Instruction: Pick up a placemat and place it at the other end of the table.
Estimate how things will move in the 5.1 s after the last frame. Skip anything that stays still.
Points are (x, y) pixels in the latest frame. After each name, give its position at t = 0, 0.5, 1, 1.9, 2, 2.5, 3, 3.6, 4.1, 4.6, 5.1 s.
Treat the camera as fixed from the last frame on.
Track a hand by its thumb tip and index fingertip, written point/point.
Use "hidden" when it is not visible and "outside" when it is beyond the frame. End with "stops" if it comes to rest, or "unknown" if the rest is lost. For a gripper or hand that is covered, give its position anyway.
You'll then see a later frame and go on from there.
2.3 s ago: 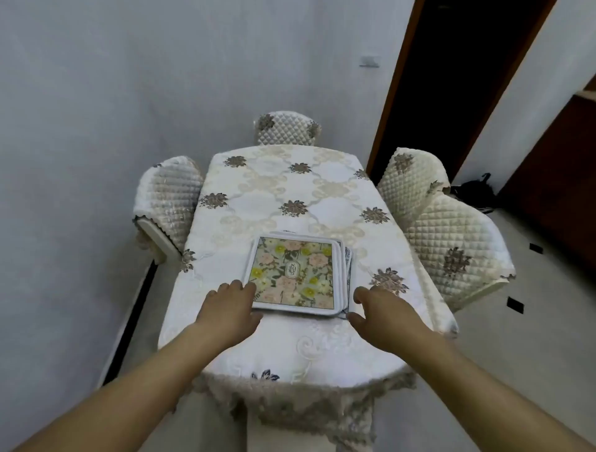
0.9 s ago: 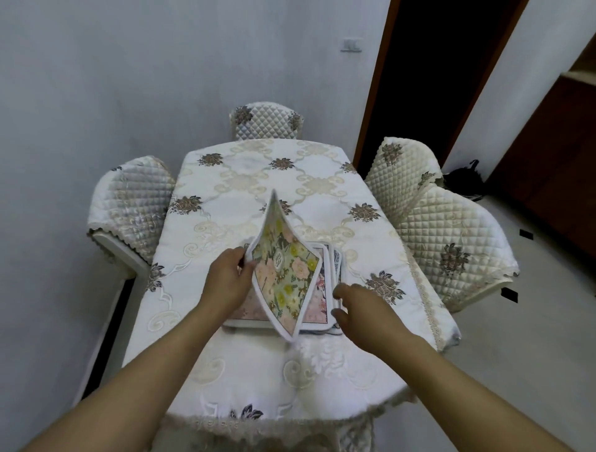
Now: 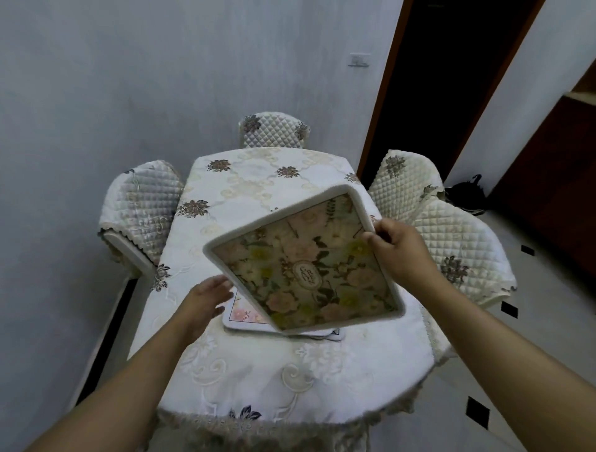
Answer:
green and yellow floral placemat: (306, 273) (369, 326) (577, 431) outside outside outside (516, 155) (421, 132) (365, 150) (332, 179) (328, 189)
left hand: (230, 283)/(234, 281) (287, 306)/(292, 317) (462, 388)/(468, 396) outside outside (584, 208)/(593, 210) (501, 162)/(500, 169) (427, 141)/(433, 141) (384, 156)/(393, 157) (348, 186)/(354, 185) (346, 193)/(348, 193)
right hand: (363, 232)/(372, 245) (458, 312)/(454, 322) outside outside outside outside (532, 137)/(544, 140) (423, 114)/(431, 114) (359, 126)/(365, 127) (325, 156)/(331, 152) (323, 165)/(323, 164)

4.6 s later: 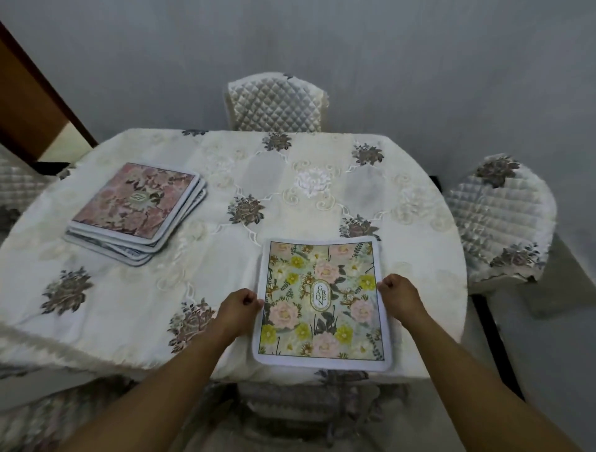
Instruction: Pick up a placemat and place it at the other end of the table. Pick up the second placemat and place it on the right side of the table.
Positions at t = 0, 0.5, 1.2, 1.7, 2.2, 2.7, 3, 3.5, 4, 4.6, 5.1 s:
pink floral placemat: (138, 199) (138, 199) (138, 199) (138, 199) (138, 199) (138, 199) (138, 199) (138, 199) (138, 199) (130, 193) (119, 187)
left hand: (261, 300)/(251, 309) (265, 306)/(259, 307) (238, 323)/(229, 319) outside outside outside outside outside (7, 194)/(11, 191) (65, 208)/(69, 207) (56, 204)/(68, 197)
right hand: (380, 284)/(387, 294) (372, 290)/(378, 291) (324, 298)/(333, 296) outside outside outside outside outside (6, 206)/(23, 207) (56, 204)/(71, 208) (69, 192)/(84, 195)

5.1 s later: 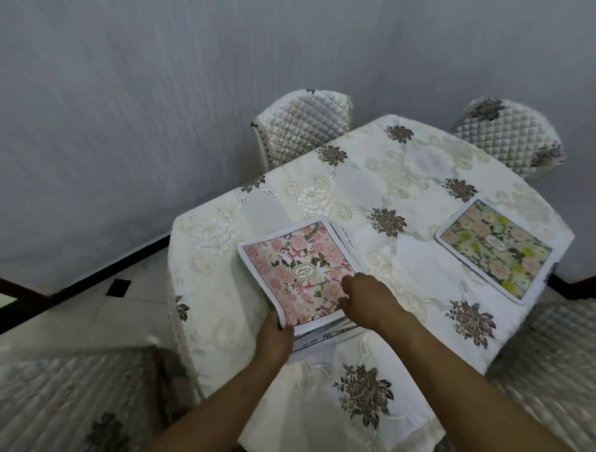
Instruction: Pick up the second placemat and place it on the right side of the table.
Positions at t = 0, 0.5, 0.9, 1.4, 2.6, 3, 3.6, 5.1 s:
pink floral placemat: (304, 271) (278, 308) (279, 306) (276, 318) (378, 299) outside outside outside
left hand: (289, 328)/(291, 312) (202, 311)/(203, 306) (213, 340)/(209, 347) (229, 342)/(227, 349) (310, 293)/(307, 302) (536, 391)/(535, 413) outside outside
right hand: (338, 295)/(346, 288) (314, 313)/(321, 303) (322, 292)/(332, 281) (329, 306)/(334, 313) (472, 352)/(485, 378) outside outside outside

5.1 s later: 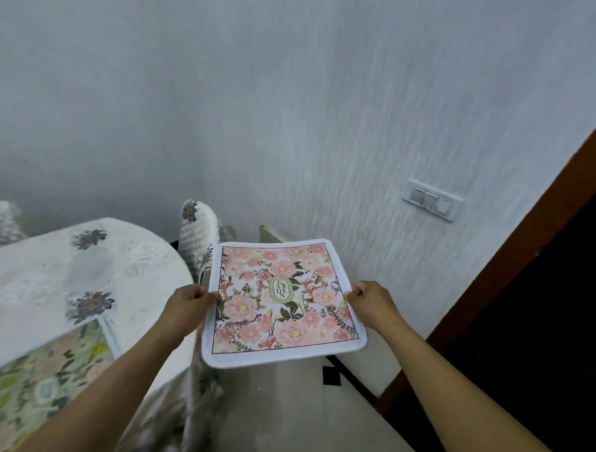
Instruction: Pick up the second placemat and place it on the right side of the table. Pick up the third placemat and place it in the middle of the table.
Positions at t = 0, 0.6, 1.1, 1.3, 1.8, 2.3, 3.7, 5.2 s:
pink floral placemat: (280, 290) (223, 219) (146, 214) (127, 223) (120, 267) (121, 277) (130, 288) (130, 288)
left hand: (212, 294)/(207, 308) (181, 238)/(187, 244) (122, 235)/(128, 239) (120, 243)/(126, 246) (132, 275)/(137, 271) (135, 280)/(138, 281) (70, 181)/(67, 187) outside
right hand: (350, 295)/(359, 304) (264, 203)/(272, 205) (175, 185)/(182, 184) (147, 191)/(154, 189) (119, 230)/(124, 222) (120, 236)/(127, 233) (74, 147)/(74, 145) outside

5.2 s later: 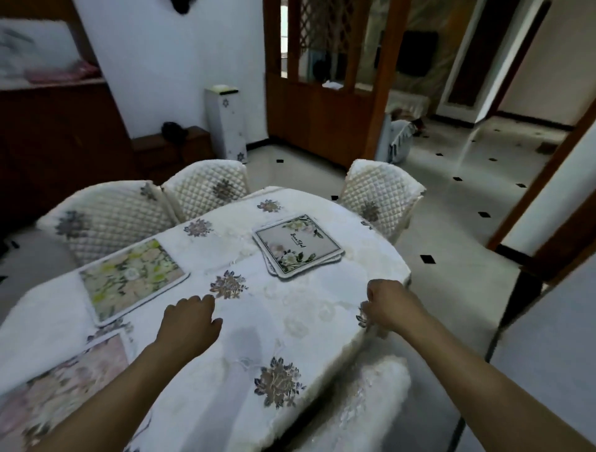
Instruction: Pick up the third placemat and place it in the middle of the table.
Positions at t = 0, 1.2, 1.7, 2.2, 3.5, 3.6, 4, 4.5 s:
white floral 'Beautiful' placemat: (297, 242) (297, 242) (297, 242) (299, 241) (337, 257) (339, 256) (333, 248) (311, 270)
left hand: (221, 314)/(209, 310) (298, 267)/(292, 268) (290, 266)/(290, 265) (289, 269)/(294, 276) (316, 260)/(319, 261) (318, 260)/(321, 260) (318, 253)/(323, 254) (298, 285)/(304, 289)
right hand: (368, 303)/(374, 303) (370, 234)/(371, 234) (357, 223)/(360, 223) (353, 233)/(356, 231) (366, 238)/(370, 237) (365, 236)/(371, 233) (356, 223)/(365, 219) (336, 239)/(347, 234)

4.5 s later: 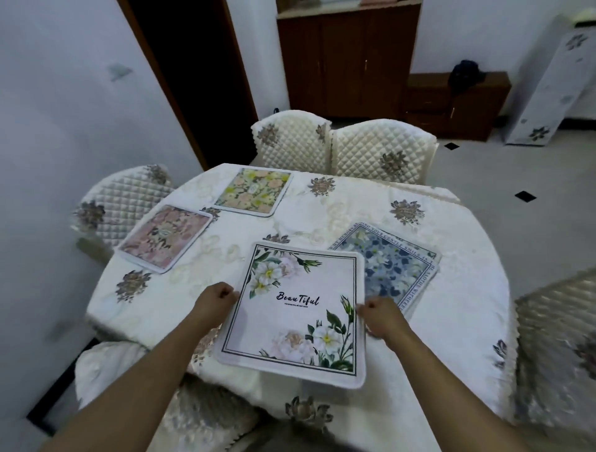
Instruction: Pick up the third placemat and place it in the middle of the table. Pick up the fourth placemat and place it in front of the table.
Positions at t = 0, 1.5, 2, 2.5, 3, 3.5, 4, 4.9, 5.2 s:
white floral 'Beautiful' placemat: (297, 302) (218, 309) stops
left hand: (236, 294)/(230, 303) (175, 293)/(168, 298) (178, 299)/(173, 297) (186, 316)/(178, 315) (194, 304)/(192, 303) (246, 333)/(240, 334) (292, 318)/(286, 312) (345, 313)/(334, 312) (353, 311)/(343, 310)
right hand: (358, 307)/(370, 316) (256, 317)/(253, 325) (249, 324)/(252, 328) (240, 334)/(239, 338) (251, 345)/(259, 348) (363, 377)/(369, 381) (435, 358)/(444, 358) (469, 276)/(472, 274) (457, 272)/(456, 267)

